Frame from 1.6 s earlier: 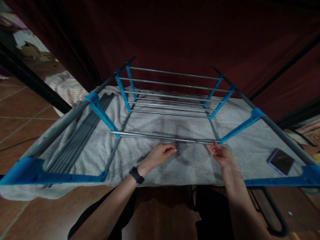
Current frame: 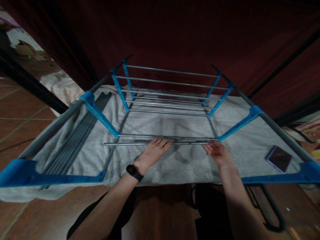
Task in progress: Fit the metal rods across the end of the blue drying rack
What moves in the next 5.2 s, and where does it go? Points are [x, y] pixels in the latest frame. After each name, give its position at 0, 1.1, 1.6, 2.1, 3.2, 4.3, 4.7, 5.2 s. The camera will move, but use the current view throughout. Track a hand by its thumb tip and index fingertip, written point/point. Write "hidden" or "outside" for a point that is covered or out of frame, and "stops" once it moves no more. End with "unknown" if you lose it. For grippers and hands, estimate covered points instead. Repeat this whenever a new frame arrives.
silver metal rod: [162, 143] [157, 144] [154, 145] [152, 145] [149, 145] [153, 144] [161, 143] [162, 144]
left hand: [160, 148]/[171, 143] [161, 147]/[168, 143] [164, 148]/[169, 143] [161, 147]/[167, 144] [165, 147]/[166, 145] [162, 146]/[164, 146] [161, 146]/[161, 145] [160, 146]/[161, 145]

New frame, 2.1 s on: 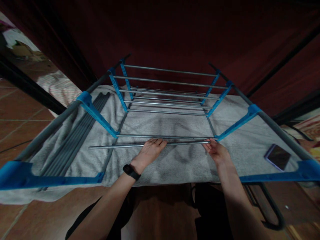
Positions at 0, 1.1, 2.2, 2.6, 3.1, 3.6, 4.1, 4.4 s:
silver metal rod: [151, 145] [148, 145] [152, 144] [161, 143] [161, 143] [163, 143] [167, 144] [171, 144]
left hand: [160, 147]/[166, 144] [164, 147]/[165, 144] [161, 146]/[163, 145] [160, 146]/[160, 145] stops
right hand: [209, 143]/[212, 139] [207, 141]/[209, 140] [208, 143]/[210, 140] [215, 142]/[217, 139] [213, 142]/[214, 140] [201, 142]/[202, 140] [205, 143]/[207, 140] [207, 142]/[209, 140]

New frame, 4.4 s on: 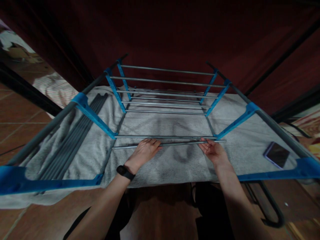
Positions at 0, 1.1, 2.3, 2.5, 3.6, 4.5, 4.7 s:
silver metal rod: [170, 144] [170, 144] [172, 143] [173, 143] [177, 142] [183, 139] [183, 139]
left hand: [160, 148]/[159, 146] [160, 148]/[158, 147] [157, 147]/[156, 146] [155, 146]/[155, 145] [159, 146]/[158, 144] [140, 140]/[139, 138] [140, 136]/[137, 134]

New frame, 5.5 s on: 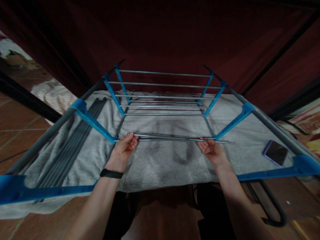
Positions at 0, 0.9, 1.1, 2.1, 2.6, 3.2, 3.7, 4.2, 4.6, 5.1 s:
silver metal rod: [179, 138] [173, 138] [172, 138] [169, 138] [168, 138] [168, 138] [168, 139] [165, 140] [164, 142] [168, 147]
left hand: [133, 135]/[130, 135] [124, 133]/[126, 134] [128, 134]/[129, 134] [130, 135]/[128, 134] [139, 136]/[137, 136] [141, 138]/[140, 137] [144, 140]/[144, 139] [145, 142]/[145, 140] [146, 143]/[147, 141] [150, 147]/[148, 147]
right hand: [206, 142]/[208, 138] [214, 140]/[216, 139] [214, 139]/[216, 140] [214, 140]/[215, 139] [213, 141]/[216, 138] [213, 138]/[217, 139] [213, 139]/[216, 139] [212, 140]/[215, 139] [212, 141]/[214, 140] [214, 147]/[216, 146]

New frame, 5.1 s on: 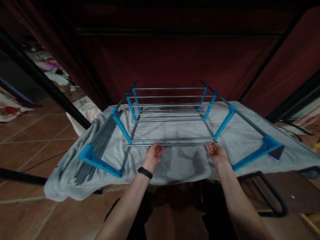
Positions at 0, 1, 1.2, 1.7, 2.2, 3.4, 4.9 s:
silver metal rod: [174, 144] [176, 143] [177, 144] [176, 145] [176, 146] [171, 146] [166, 145]
left hand: [159, 144]/[158, 143] [172, 140]/[172, 145] [179, 145]/[178, 150] [172, 147]/[177, 144] [172, 149]/[178, 146] [170, 148]/[172, 146] [168, 147]/[169, 143]

